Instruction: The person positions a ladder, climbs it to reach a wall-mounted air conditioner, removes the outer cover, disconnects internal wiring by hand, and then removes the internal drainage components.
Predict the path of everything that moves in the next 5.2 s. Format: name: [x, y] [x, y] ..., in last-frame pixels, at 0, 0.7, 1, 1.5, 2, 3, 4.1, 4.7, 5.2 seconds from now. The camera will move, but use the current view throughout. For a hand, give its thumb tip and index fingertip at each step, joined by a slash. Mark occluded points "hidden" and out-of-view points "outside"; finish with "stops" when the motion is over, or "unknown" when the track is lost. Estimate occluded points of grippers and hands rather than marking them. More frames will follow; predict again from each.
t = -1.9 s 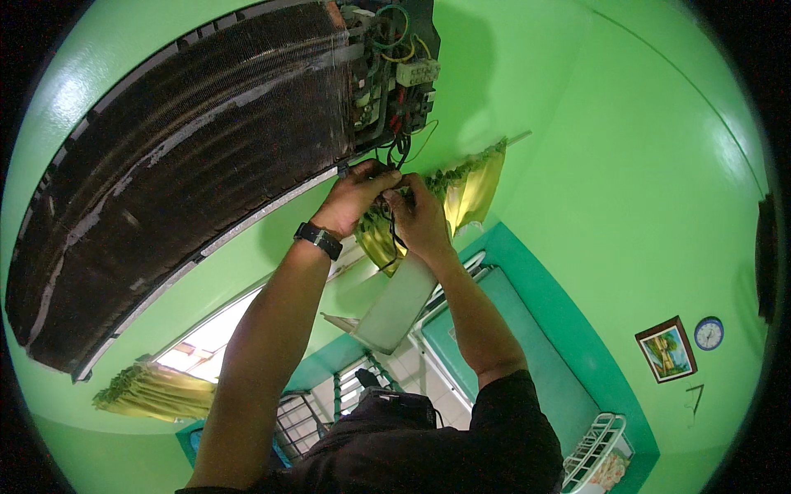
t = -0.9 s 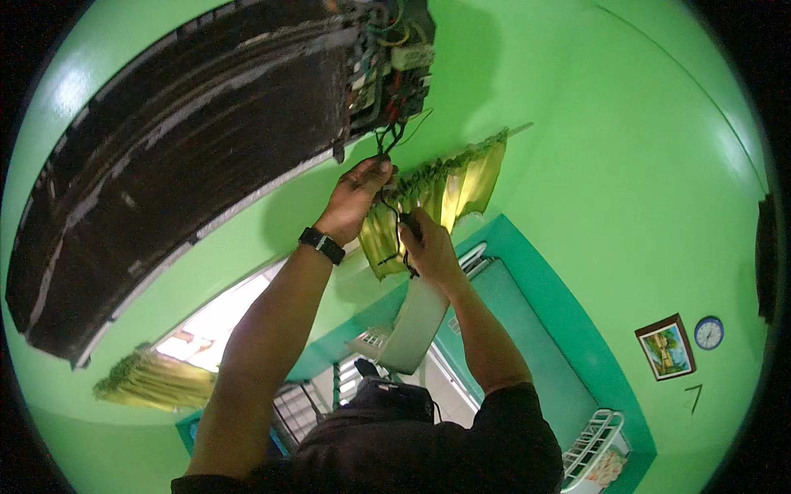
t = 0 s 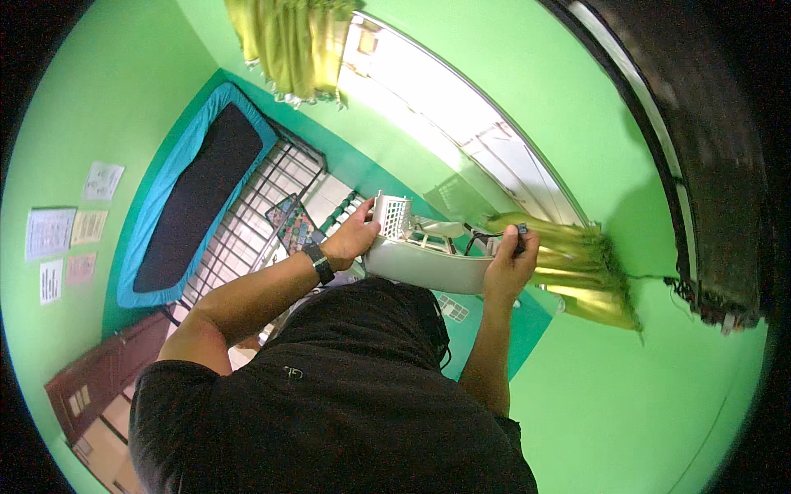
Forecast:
white plastic air conditioner cover: [423, 257] [347, 223] [326, 214] [305, 203] [295, 188] [354, 204] [388, 221] [381, 220] [370, 203]
left hand: [381, 225]/[380, 200] [302, 221]/[300, 208] [282, 217]/[277, 205] [269, 211]/[273, 212] [266, 199]/[273, 200] [336, 193]/[331, 184] [379, 208]/[374, 199] [368, 207]/[362, 200] [348, 189]/[345, 183]
right hand: [510, 228]/[510, 237] [378, 181]/[383, 181] [388, 144]/[389, 122] [397, 131]/[393, 109] [399, 132]/[396, 110] [416, 132]/[403, 108] [430, 139]/[433, 114] [429, 145]/[428, 119] [393, 135]/[390, 113]

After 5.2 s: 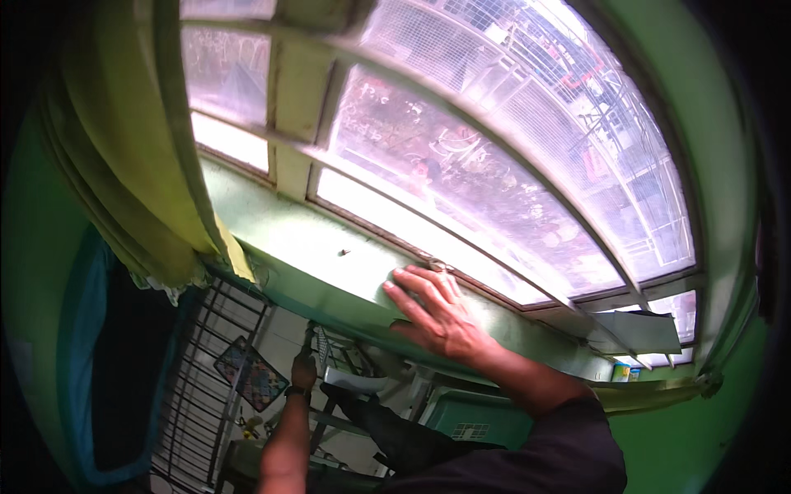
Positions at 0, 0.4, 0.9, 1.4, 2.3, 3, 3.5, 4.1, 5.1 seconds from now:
left hand: [313, 359]/[308, 350] [310, 322]/[308, 312] [314, 438]/[311, 431] [287, 455]/[283, 446] outside [338, 482]/[320, 439] [696, 223]/[704, 168] [691, 262]/[691, 197] [631, 266]/[690, 198]
right hand: [400, 327]/[388, 285] [403, 328]/[395, 288] [402, 325]/[399, 286] [395, 314]/[394, 280] [384, 309]/[382, 277] [374, 343]/[379, 306] [529, 479]/[537, 466] [500, 491]/[502, 476] [570, 365]/[576, 363]

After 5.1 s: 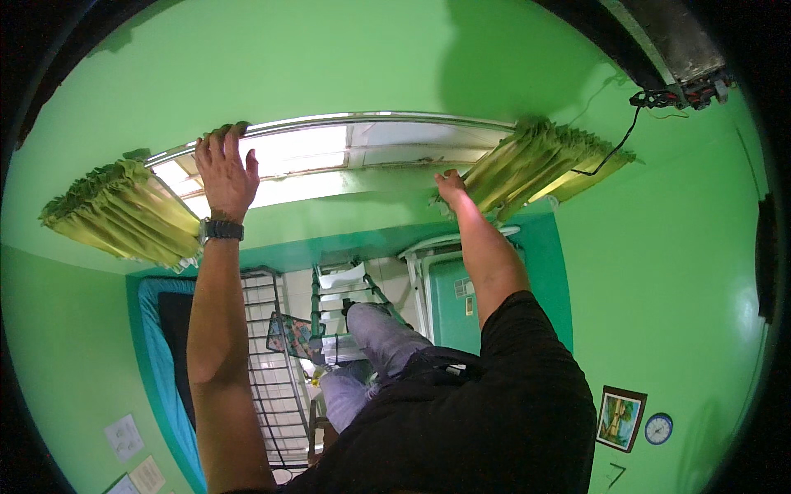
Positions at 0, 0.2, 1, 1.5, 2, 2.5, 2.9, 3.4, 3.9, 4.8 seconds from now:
thin grey sheet: [420, 138] [420, 138] [420, 138] [420, 138] [437, 128] [434, 129] [434, 129] [434, 129] [442, 129] [437, 124]
left hand: [249, 151]/[242, 125] [250, 146]/[241, 121] [247, 131]/[231, 114] [246, 133]/[228, 118] [250, 134]/[231, 119] [251, 131]/[228, 118] [248, 128]/[221, 113] [393, 143]/[379, 115] [405, 118]/[393, 109] [388, 114]/[370, 105]
right hand: [433, 175]/[448, 171] [440, 160]/[454, 158] [420, 151]/[425, 149] [420, 150]/[425, 145] [416, 140]/[425, 128] [404, 144]/[425, 130] [416, 149]/[421, 142] [421, 149]/[416, 148] [415, 146]/[416, 141] [415, 145]/[417, 142]

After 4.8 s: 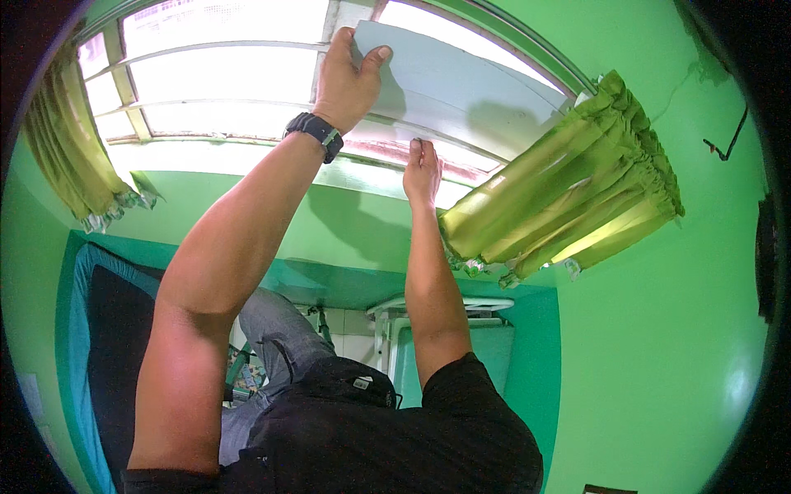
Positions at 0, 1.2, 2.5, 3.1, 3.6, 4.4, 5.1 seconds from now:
thin grey sheet: [455, 93] [464, 93] [453, 96] [422, 117] [446, 94] [444, 95] [409, 63]
left hand: [386, 49]/[362, 40] [395, 44]/[372, 35] [389, 35]/[362, 25] [345, 84]/[320, 64] [367, 44]/[354, 35] [378, 92]/[366, 70] [207, 104]/[199, 98]
right hand: [414, 143]/[417, 145] [415, 142]/[418, 147] [435, 155]/[429, 157] [454, 174]/[462, 175] [455, 157]/[507, 147] [409, 172]/[433, 149] [366, 184]/[363, 172]

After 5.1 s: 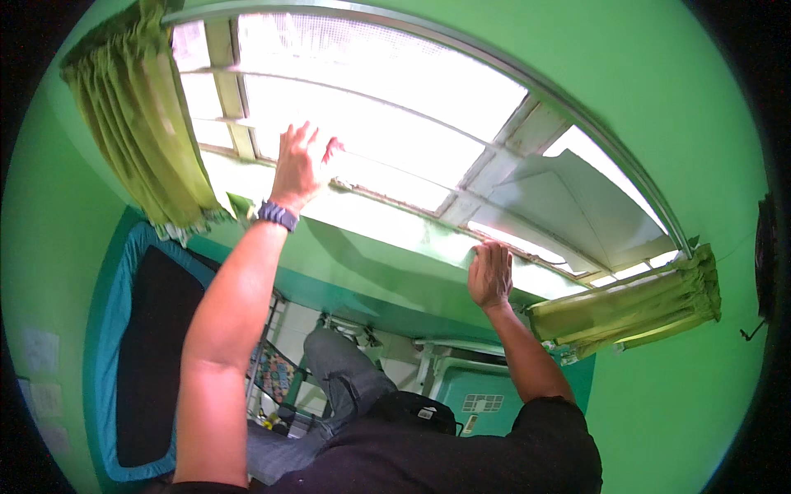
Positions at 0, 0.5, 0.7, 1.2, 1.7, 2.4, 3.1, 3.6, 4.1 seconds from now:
left hand: [337, 145]/[326, 134] [343, 159]/[335, 153] [334, 165]/[340, 150] [270, 410]/[264, 397] [209, 397]/[204, 389] unknown
right hand: [477, 260]/[478, 249] [475, 263]/[475, 251] [475, 267]/[476, 255] [461, 284]/[471, 258] [656, 122]/[682, 117] [653, 121]/[686, 122] [646, 131]/[679, 131] [646, 131]/[676, 131] [656, 161]/[676, 148]

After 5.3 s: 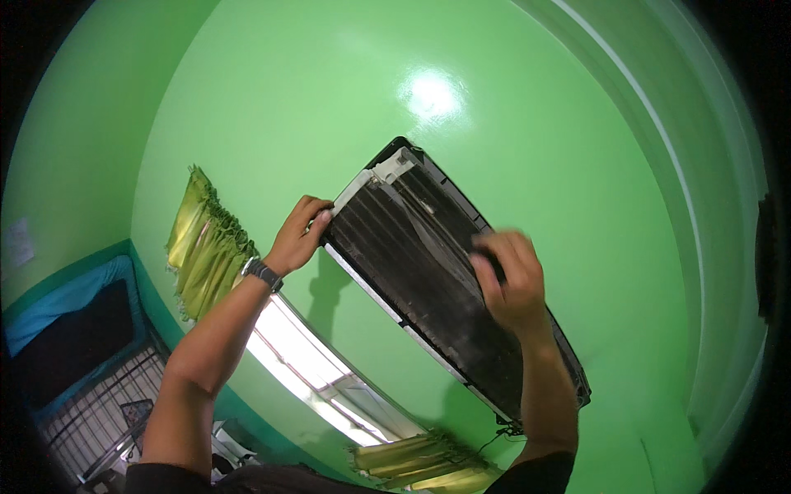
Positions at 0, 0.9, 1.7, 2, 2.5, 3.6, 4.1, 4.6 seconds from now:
left hand: [327, 212]/[330, 206] [272, 247]/[275, 232] [317, 189]/[316, 164] [320, 193]/[317, 163] [321, 190]/[318, 163] [317, 191]/[316, 166] [312, 178]/[310, 159] [358, 181]/[369, 166]
right hand: [468, 268]/[475, 240] [415, 202]/[431, 156] [414, 210]/[443, 161] [416, 211]/[449, 162] unknown

